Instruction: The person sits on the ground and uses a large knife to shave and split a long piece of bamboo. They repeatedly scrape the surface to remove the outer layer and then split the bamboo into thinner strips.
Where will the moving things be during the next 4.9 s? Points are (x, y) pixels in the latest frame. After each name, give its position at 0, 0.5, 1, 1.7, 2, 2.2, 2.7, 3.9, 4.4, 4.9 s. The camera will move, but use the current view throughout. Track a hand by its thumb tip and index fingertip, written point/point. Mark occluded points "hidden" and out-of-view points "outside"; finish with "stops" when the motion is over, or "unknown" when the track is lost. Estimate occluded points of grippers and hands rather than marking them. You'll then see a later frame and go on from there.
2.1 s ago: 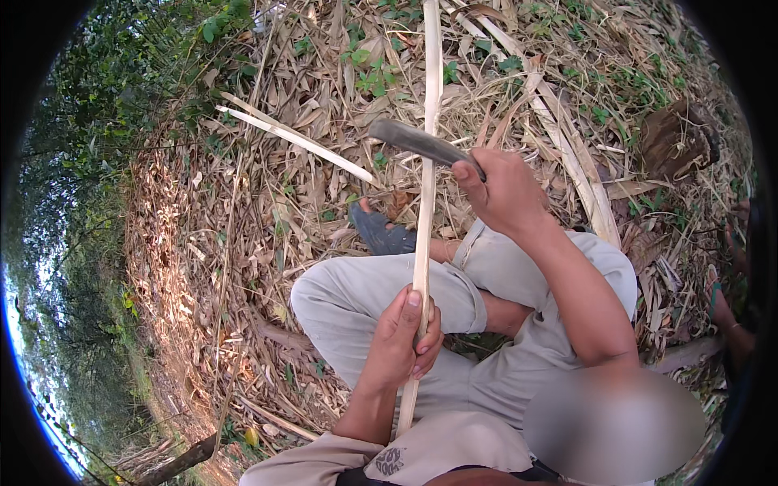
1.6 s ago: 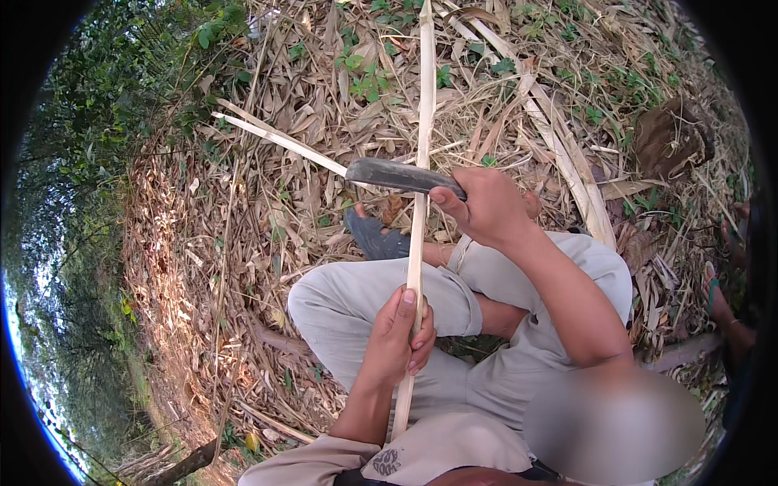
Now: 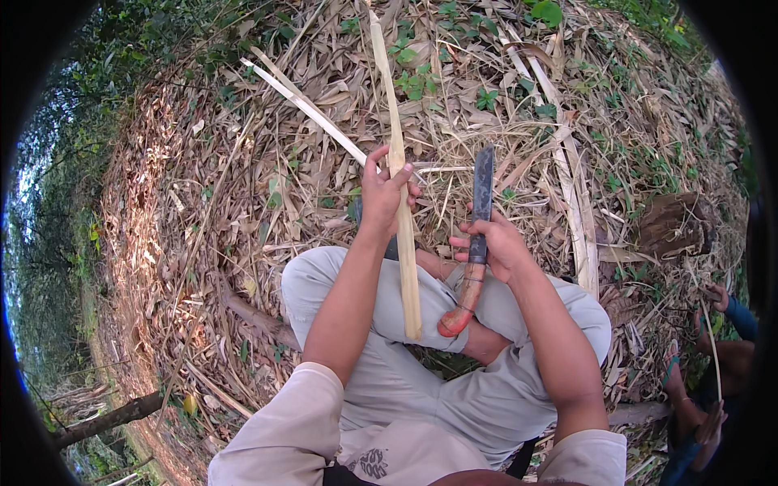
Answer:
long carved bamboo strip: (397, 158) (416, 170) (423, 177) (433, 177) (438, 205) (466, 188) (477, 190) (485, 231) (478, 210) (477, 213)
large knife with orange handle: (479, 236) (480, 235) (487, 228) (492, 181) (462, 198) (454, 206) (467, 210) (478, 205) (457, 223) (456, 223)
left hand: (410, 166)/(391, 151) (413, 173)/(413, 156) (424, 175)/(425, 162) (425, 173)/(438, 199) (432, 185)/(443, 219) (449, 205)/(458, 234) (461, 229)/(469, 257) (472, 241)/(477, 282) (461, 243)/(468, 278) (461, 248)/(472, 274)
right hand: (470, 227)/(470, 209) (473, 225)/(471, 208) (481, 212)/(481, 197) (484, 193)/(487, 175) (480, 209)/(493, 204) (478, 216)/(491, 214) (496, 213)/(503, 215) (519, 195)/(524, 199) (490, 223)/(496, 224) (493, 223)/(497, 222)

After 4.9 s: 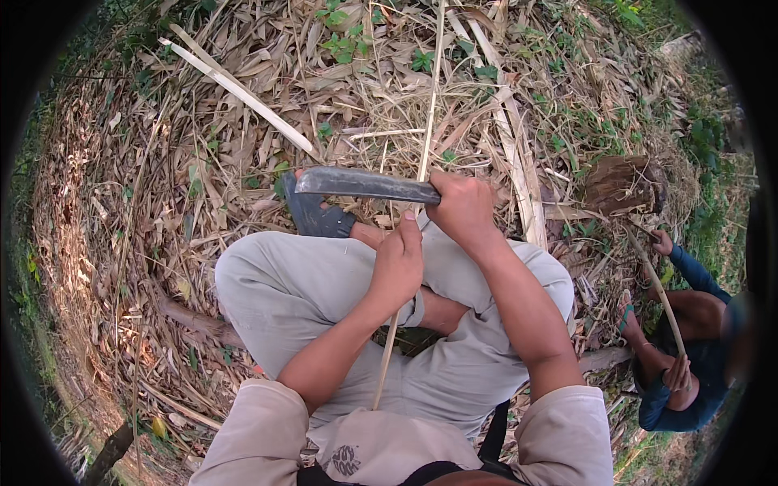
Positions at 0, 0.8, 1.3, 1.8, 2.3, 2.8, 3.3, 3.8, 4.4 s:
long carved bamboo strip: (422, 176) (418, 174) (418, 175) (423, 195) (419, 204) (413, 191) (415, 202) (423, 200) (424, 203)
large knife with orange handle: (399, 188) (405, 193) (405, 186) (422, 179) (415, 187) (439, 151) (415, 187) (431, 164) (439, 142)
left hand: (408, 215)/(421, 242) (415, 199)/(414, 219) (420, 210)/(414, 224) (422, 209)/(415, 227) (421, 207)/(420, 231) (412, 210)/(416, 241) (416, 214)/(418, 237) (419, 222)/(419, 245) (421, 226)/(420, 251)
right hand: (439, 185)/(444, 184) (437, 195)/(439, 192) (430, 198)/(437, 197) (444, 182)/(452, 182) (440, 182)/(447, 181) (462, 165)/(468, 167) (444, 176)/(451, 176) (453, 169)/(459, 169) (457, 161)/(462, 162)

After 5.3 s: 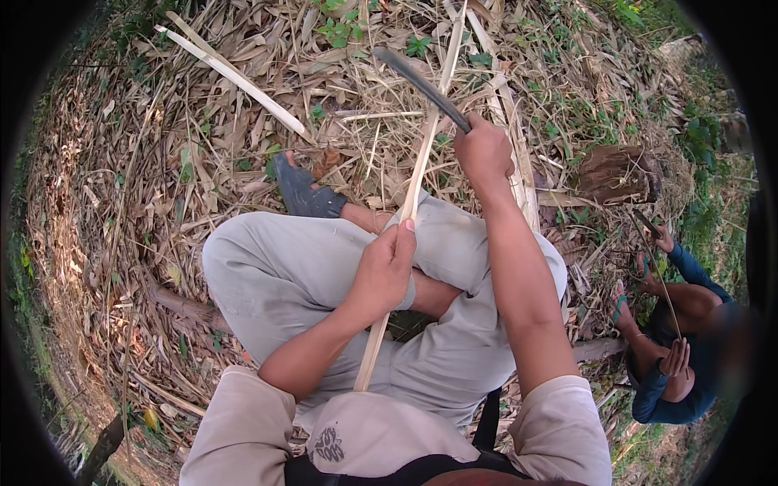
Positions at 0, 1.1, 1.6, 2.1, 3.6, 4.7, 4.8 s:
long carved bamboo strip: (416, 182) (387, 169) (260, 55) (231, 54) (244, 58) (201, 155) (201, 153)
large knife with orange handle: (447, 107) (407, 145) (450, 114) (439, 114) (460, 117) (425, 111) (421, 111)
left hand: (408, 224)/(408, 252) (393, 195)/(386, 218) (267, 54)/(284, 52) (271, 50)/(289, 35) (262, 56)/(271, 40) (35, 244)/(82, 206) (33, 258)/(79, 219)
right hand: (457, 134)/(462, 138) (425, 157)/(434, 158) (419, 134)/(428, 152) (417, 132)/(418, 126) (439, 123)/(443, 112) (417, 131)/(418, 110) (417, 132)/(417, 108)

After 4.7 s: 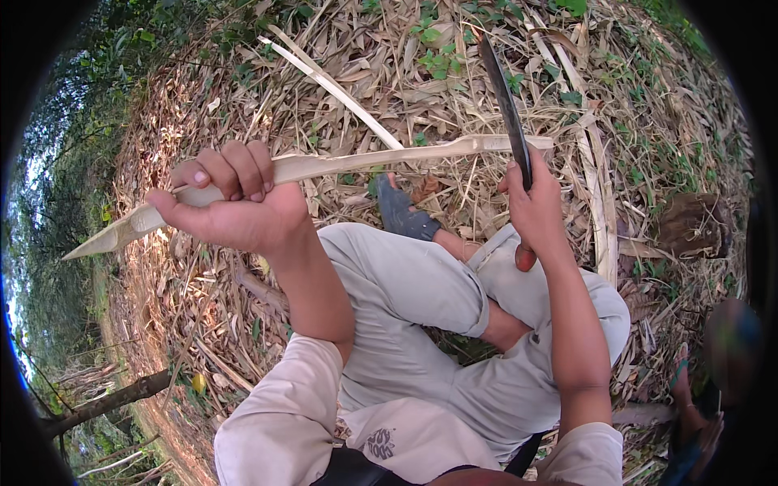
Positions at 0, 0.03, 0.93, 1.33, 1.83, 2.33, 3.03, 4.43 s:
long carved bamboo strip: (319, 165) (319, 164) (383, 231) (416, 194) (431, 201) (443, 211) (437, 217) (427, 209)
large knife with orange handle: (519, 148) (515, 148) (439, 201) (478, 170) (440, 201) (485, 178) (469, 194) (421, 233)
left hand: (149, 202)/(207, 184) (145, 212)/(203, 193) (301, 276)/(361, 228) (226, 381)/(273, 276) (269, 329)/(334, 251) (295, 350)/(354, 277) (299, 308)/(366, 303) (277, 288)/(328, 268)
right hand: (511, 166)/(513, 146) (510, 168)/(512, 145) (469, 239)/(478, 223) (496, 212)/(501, 198) (459, 237)/(481, 228) (492, 206)/(503, 205) (452, 207)/(451, 226) (438, 257)/(469, 252)

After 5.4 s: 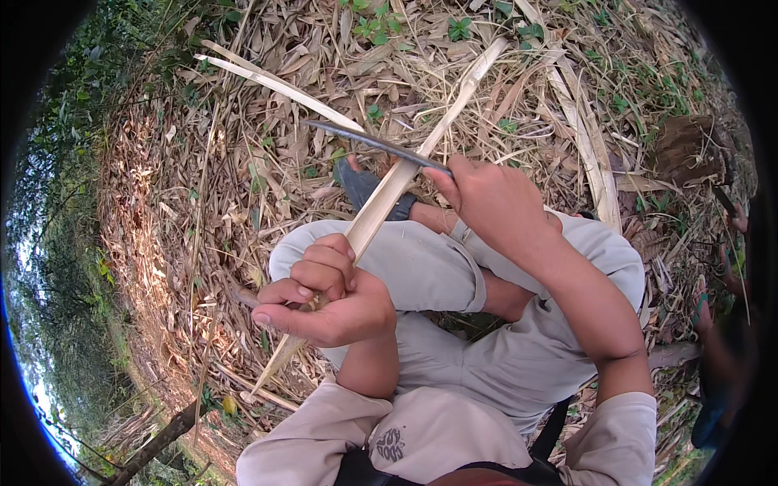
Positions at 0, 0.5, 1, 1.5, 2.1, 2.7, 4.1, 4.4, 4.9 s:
long carved bamboo strip: (373, 214) (372, 210) (363, 200) (375, 201) (355, 206) (361, 197) (357, 162) stops
large knife with orange handle: (425, 162) (432, 159) (434, 150) (461, 129) (460, 133) (458, 135) (480, 101) (479, 98) (476, 109)
left hand: (244, 316)/(288, 288) (249, 313)/(299, 291) (243, 294)/(293, 275) (258, 312)/(314, 288) (257, 303)/(312, 281) (249, 297)/(300, 276) (225, 253)/(258, 254) (229, 252)/(261, 254) (233, 248)/(265, 252)
right hand: (427, 186)/(461, 184) (444, 176)/(477, 180) (445, 169)/(475, 169) (469, 144)/(498, 151) (464, 151)/(493, 153) (465, 148)/(491, 147) (480, 91)/(477, 104) (480, 91)/(480, 105) (479, 100)/(484, 113)

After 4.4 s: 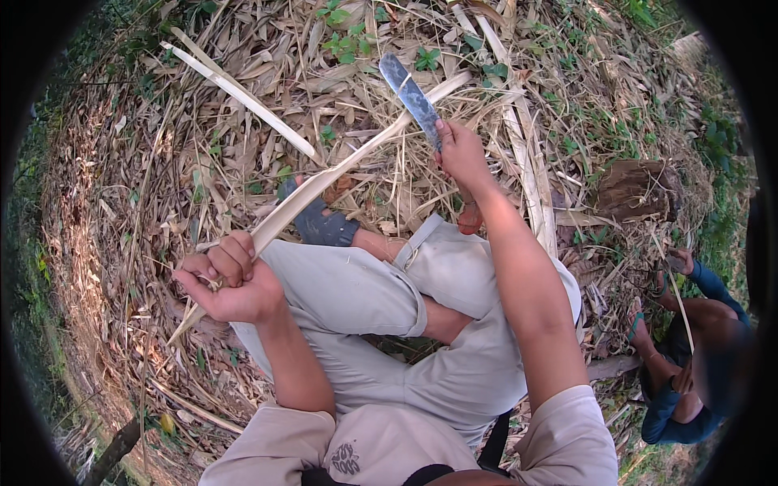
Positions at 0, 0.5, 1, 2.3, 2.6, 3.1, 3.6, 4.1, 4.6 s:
long carved bamboo strip: (311, 190) (310, 194) (302, 202) (301, 203) (302, 198) (301, 197) (310, 191) (311, 193) (310, 198)
large knife with orange handle: (434, 131) (429, 141) (425, 144) (428, 150) (431, 142) (432, 142) (439, 137) (431, 141) (426, 160)
left hand: (176, 273)/(210, 278) (180, 269)/(214, 276) (180, 268)/(209, 272) (182, 260)/(208, 263) (184, 259)/(211, 262) (188, 259)/(216, 266) stops
right hand: (436, 124)/(434, 138) (434, 133)/(435, 145) (431, 140)/(434, 160) (432, 146)/(439, 166) (439, 136)/(447, 154) (438, 136)/(443, 155) (440, 131)/(439, 153) (437, 139)/(440, 161) (433, 155)/(441, 178)

